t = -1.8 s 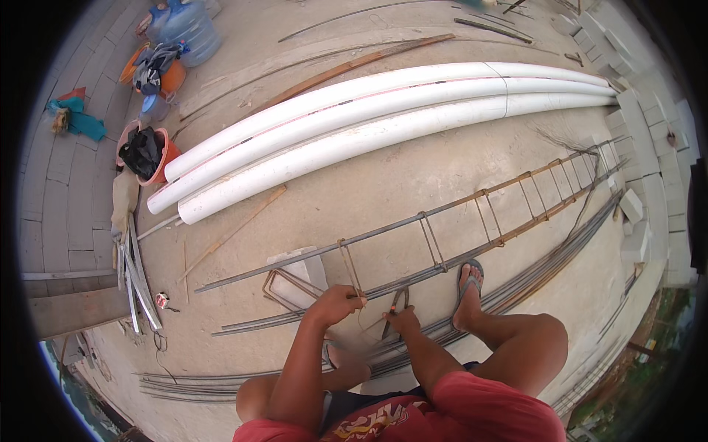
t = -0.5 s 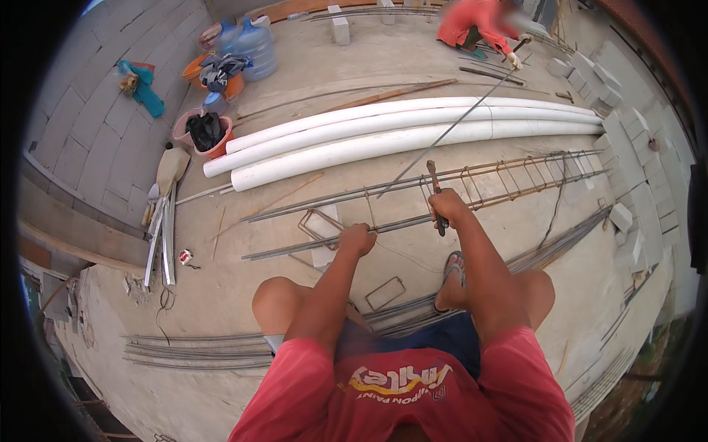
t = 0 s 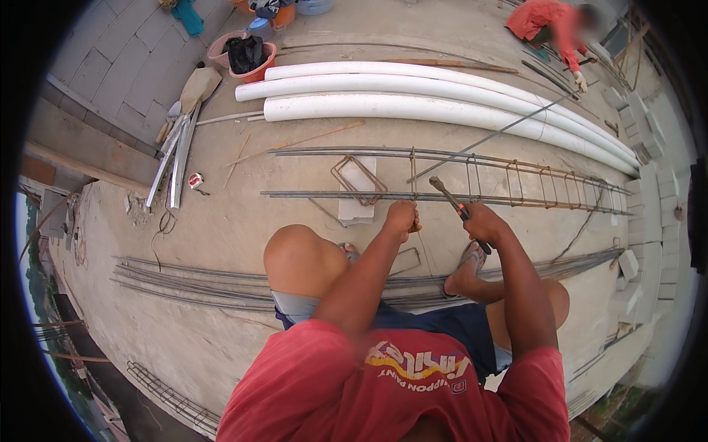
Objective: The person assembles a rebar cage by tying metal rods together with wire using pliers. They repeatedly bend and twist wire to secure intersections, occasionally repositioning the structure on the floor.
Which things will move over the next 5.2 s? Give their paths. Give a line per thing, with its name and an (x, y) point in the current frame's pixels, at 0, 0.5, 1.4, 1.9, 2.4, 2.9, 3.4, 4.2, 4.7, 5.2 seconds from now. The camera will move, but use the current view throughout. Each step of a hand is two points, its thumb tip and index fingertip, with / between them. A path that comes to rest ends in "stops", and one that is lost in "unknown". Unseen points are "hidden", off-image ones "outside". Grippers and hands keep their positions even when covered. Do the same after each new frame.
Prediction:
steel pliers with dark handles: (458, 207) (449, 205) (442, 229) (450, 240) (456, 241) (461, 237) (455, 230) (453, 226) (446, 230) (444, 238)
thin tie wire: (421, 238) (421, 242) (414, 214) hidden hidden hidden hidden hidden hidden hidden
left hand: (414, 204)/(417, 205) (423, 204)/(423, 206) (409, 211)/(414, 209) (435, 223)/(439, 215) (451, 225)/(451, 214) (456, 216)/(455, 207) (465, 216)/(464, 207) (464, 215)/(462, 202) (462, 211)/(460, 200) (457, 212)/(458, 203)
right hand: (468, 222)/(463, 218) (463, 219)/(460, 217) (436, 235)/(443, 243) (428, 243)/(449, 237) (449, 237)/(449, 248) (448, 248)/(452, 235) (461, 241)/(456, 220) (456, 247)/(458, 228) (435, 241)/(446, 228) (440, 223)/(430, 234)

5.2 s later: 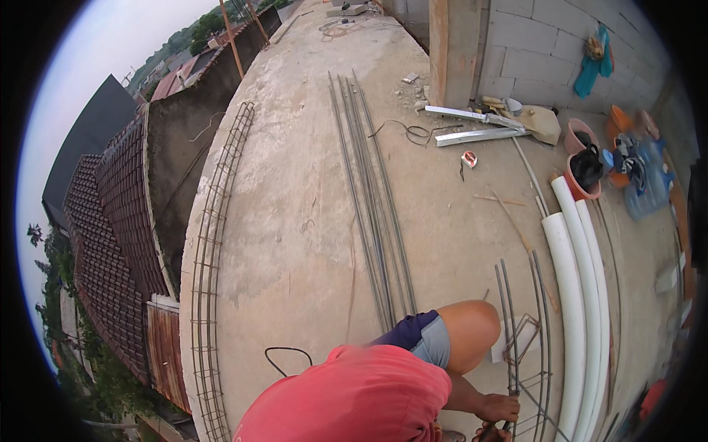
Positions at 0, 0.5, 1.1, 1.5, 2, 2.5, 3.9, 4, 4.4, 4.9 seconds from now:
steel pliers with dark handles: (493, 430) (497, 430) (475, 416) (464, 409) (458, 408) (457, 410) (455, 406) (457, 412) (439, 410) (439, 410)
left hand: (500, 422)/(508, 421) (488, 421)/(497, 423) (360, 88)/(356, 88) (309, 93)/(305, 98) (315, 85)/(311, 90) (324, 89)/(322, 92) (336, 93)/(337, 95) (365, 108)/(356, 96) (450, 187)/(456, 165) (510, 417)/(527, 410)
right hand: (507, 425)/(494, 418) (489, 428)/(489, 432) (469, 426)/(455, 428) (459, 416)/(454, 415) (451, 418)/(446, 417) (450, 419)/(445, 420) (451, 410)/(445, 413) (452, 412)/(449, 416) (472, 421)/(466, 423) outside

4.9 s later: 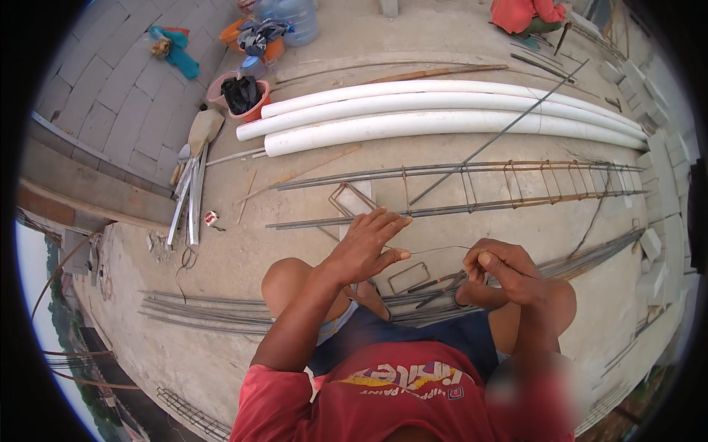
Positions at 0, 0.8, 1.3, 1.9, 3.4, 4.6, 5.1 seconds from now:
thin tie wire: (437, 250) (432, 155) (416, 181) (411, 186) (404, 175) (398, 160) (399, 162)
left hand: (401, 247)/(400, 222) (416, 148)/(411, 150) (393, 160)/(386, 159) (407, 161)/(403, 169) (401, 177)/(400, 168) (400, 170)/(399, 157) (404, 170)/(402, 163)
right hand: (484, 253)/(469, 265) (440, 156)/(444, 132) (435, 194)/(434, 194) (412, 180)/(410, 188) (405, 178)/(411, 186) (408, 160)/(411, 160) (408, 163)/(409, 166)

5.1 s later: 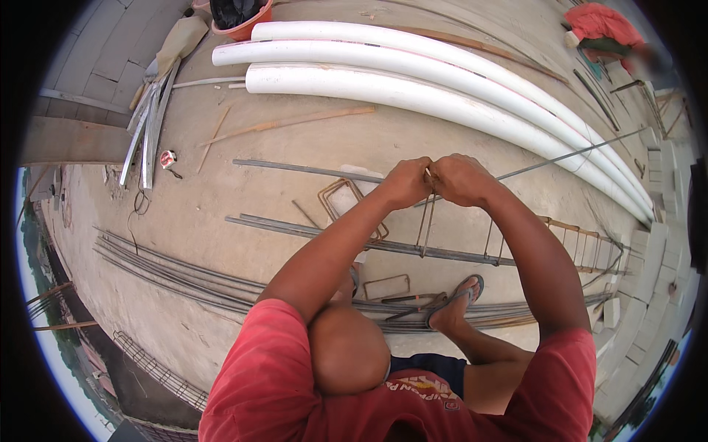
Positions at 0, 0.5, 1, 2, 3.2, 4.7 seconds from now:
steel pliers with dark handles: (416, 304) (416, 304) (416, 303) (418, 296) (512, 194) (479, 143)
thin tie wire: (430, 175) (445, 153) (420, 148) (417, 146) (446, 153) hidden
left hand: (433, 186)/(431, 173) (439, 171)/(428, 177) (420, 160)/(418, 166) (361, 153)/(359, 157) (438, 174)/(430, 166) (482, 174)/(476, 166)
right hand: (444, 184)/(442, 185) (407, 309)/(414, 320) (403, 294)/(400, 308) (416, 288)/(414, 291) (540, 214)/(525, 184) (492, 125)/(482, 110)

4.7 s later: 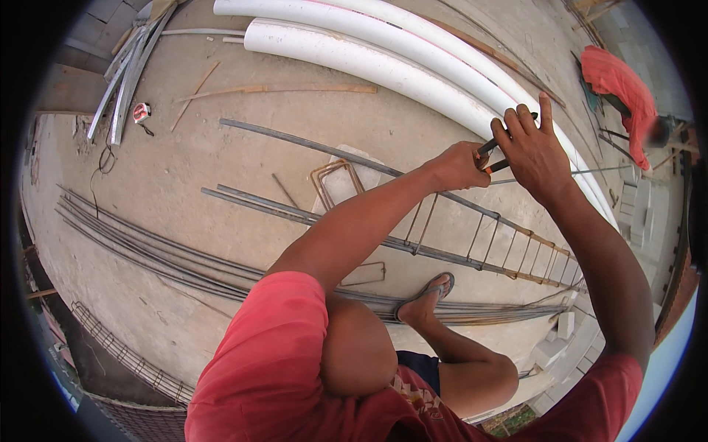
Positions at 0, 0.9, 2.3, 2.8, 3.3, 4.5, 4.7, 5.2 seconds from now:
steel pliers with dark handles: (494, 155) (503, 171) (508, 194) (506, 211) (404, 271) (408, 262) stops
straight steel rebar rod: (575, 172) (575, 172) (575, 172) (575, 172) (575, 172) (515, 156) (509, 142) (406, 125)
left hand: (487, 184)/(481, 175) (513, 185)/(493, 174) (500, 215)/(488, 195) (454, 163)/(441, 153) (374, 211)/(369, 202) (353, 172)/(356, 154) (392, 164)/(413, 131) (267, 144)/(243, 139)
right hand: (512, 141)/(506, 125) (533, 178)/(537, 167) (533, 212)/(535, 202) (528, 239)/(535, 245) (416, 286)/(422, 272) (496, 160)/(502, 162) (489, 137)/(495, 138) (497, 136)/(502, 137)

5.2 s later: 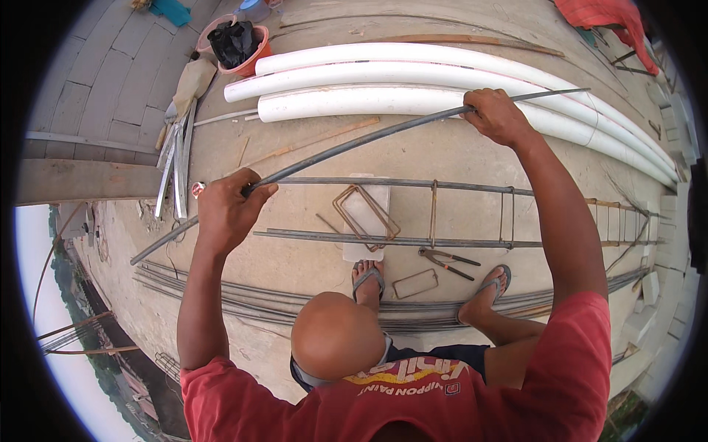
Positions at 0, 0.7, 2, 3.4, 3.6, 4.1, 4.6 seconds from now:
straight steel rebar rod: (360, 141) (301, 263) (309, 235) (398, 222) (438, 219) (460, 221) (482, 223)
left hand: (270, 188)/(256, 189) (181, 315)/(178, 310) (209, 243)/(207, 234) (371, 224)/(368, 215) (387, 223)/(384, 216) (424, 226)/(417, 217) (395, 222)/(386, 221)
right hand: (466, 113)/(473, 111) (308, 276)/(327, 258) (345, 236)/(358, 231) (389, 231)/(396, 221) (456, 222)/(461, 219) (481, 225)/(482, 227) (488, 223)/(489, 227)

